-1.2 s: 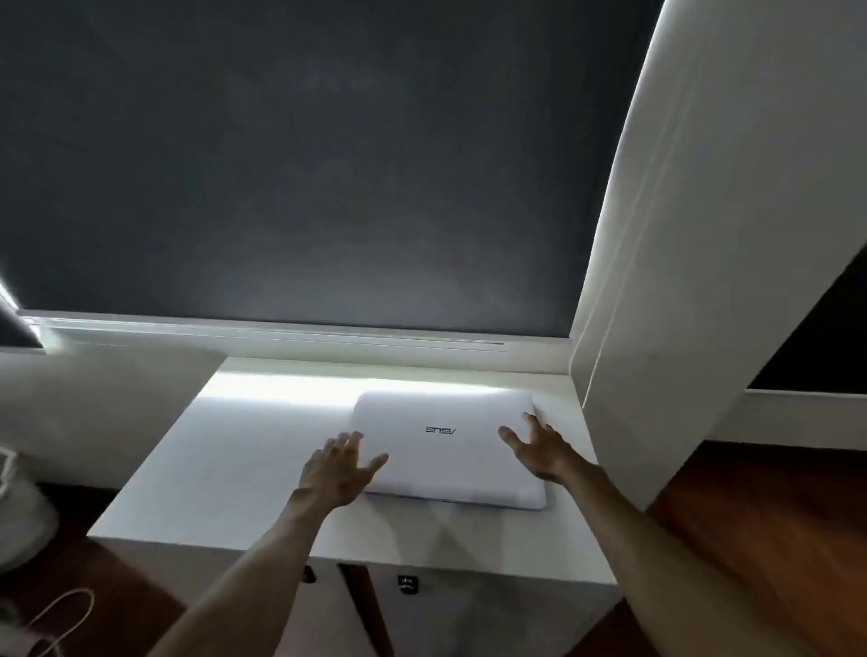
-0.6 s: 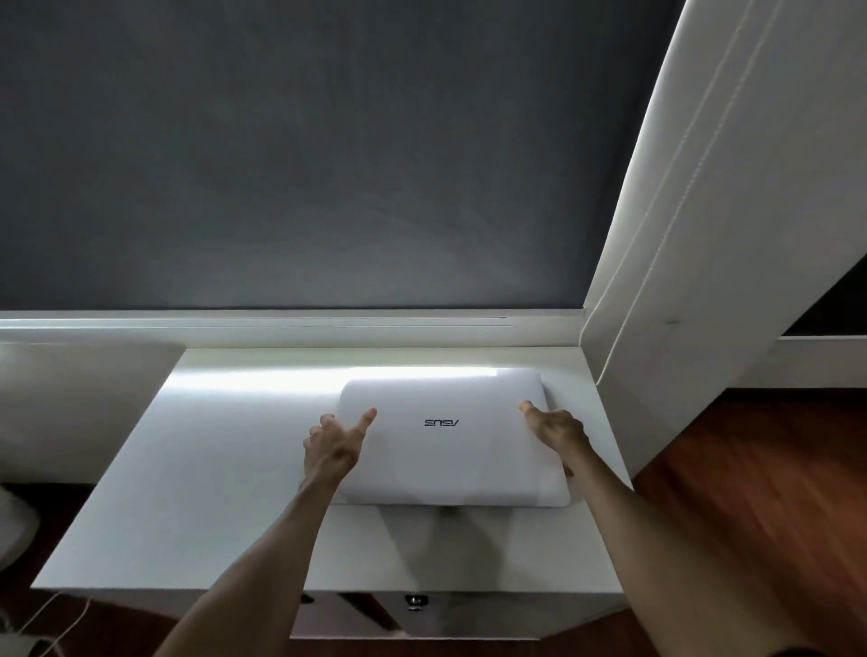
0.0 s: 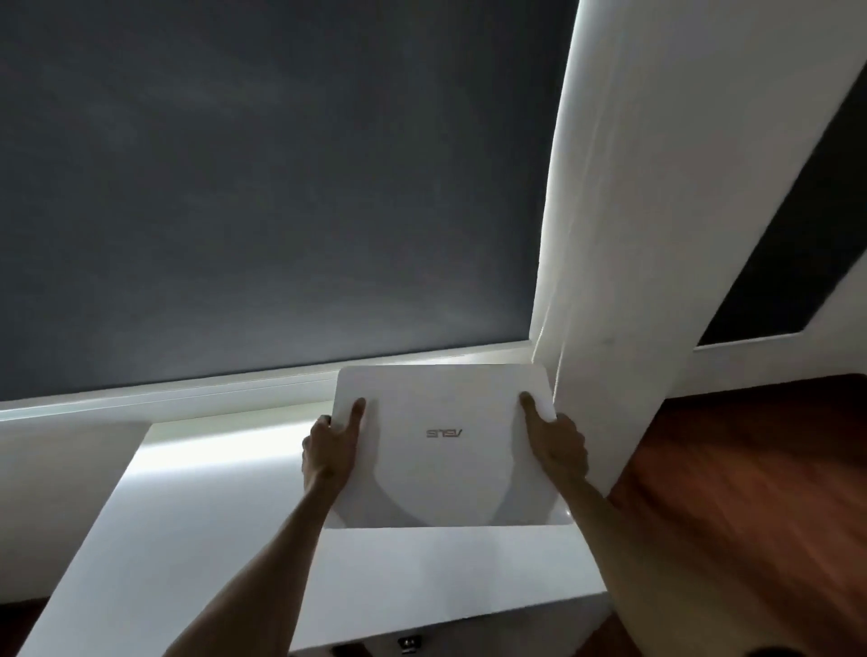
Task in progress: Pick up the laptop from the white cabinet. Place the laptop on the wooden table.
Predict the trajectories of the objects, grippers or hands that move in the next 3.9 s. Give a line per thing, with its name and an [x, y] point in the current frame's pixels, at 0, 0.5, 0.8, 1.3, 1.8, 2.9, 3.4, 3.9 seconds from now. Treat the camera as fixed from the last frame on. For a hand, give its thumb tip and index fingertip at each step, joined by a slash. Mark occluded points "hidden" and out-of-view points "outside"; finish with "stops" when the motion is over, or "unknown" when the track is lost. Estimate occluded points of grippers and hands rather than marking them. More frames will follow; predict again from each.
white ASUS laptop: [444, 442] [645, 402] outside outside outside outside outside outside
left hand: [360, 398]/[346, 427] [537, 322]/[519, 346] [820, 362]/[767, 375] outside outside outside outside outside
right hand: [527, 393]/[551, 422] [815, 369]/[791, 402] outside unknown

